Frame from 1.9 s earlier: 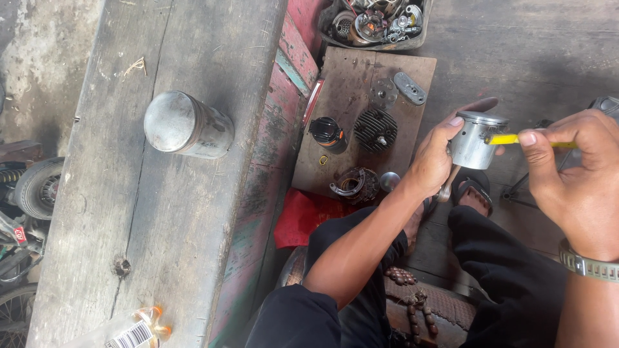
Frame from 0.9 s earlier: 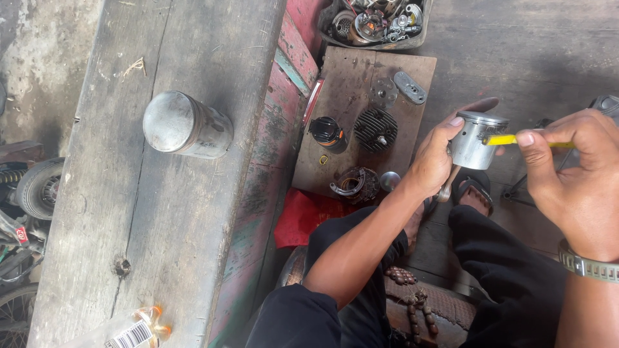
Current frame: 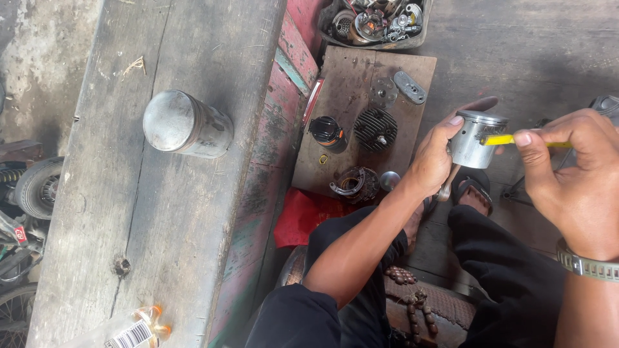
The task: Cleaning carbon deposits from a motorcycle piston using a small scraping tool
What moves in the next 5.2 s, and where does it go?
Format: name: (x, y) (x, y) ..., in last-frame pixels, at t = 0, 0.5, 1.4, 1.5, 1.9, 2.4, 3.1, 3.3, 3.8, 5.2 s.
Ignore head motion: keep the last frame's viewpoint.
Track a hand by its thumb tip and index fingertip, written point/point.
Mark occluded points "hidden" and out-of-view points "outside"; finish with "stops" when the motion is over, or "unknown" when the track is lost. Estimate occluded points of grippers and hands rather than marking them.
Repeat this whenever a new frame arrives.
right hand: (523, 130)/(540, 144) (521, 131)/(538, 144) (532, 127)/(550, 138) (523, 130)/(542, 147) (514, 133)/(535, 147) (511, 137)/(528, 153) (518, 134)/(538, 146) (510, 139)/(530, 155) (515, 135)/(533, 149) (516, 135)/(534, 150)

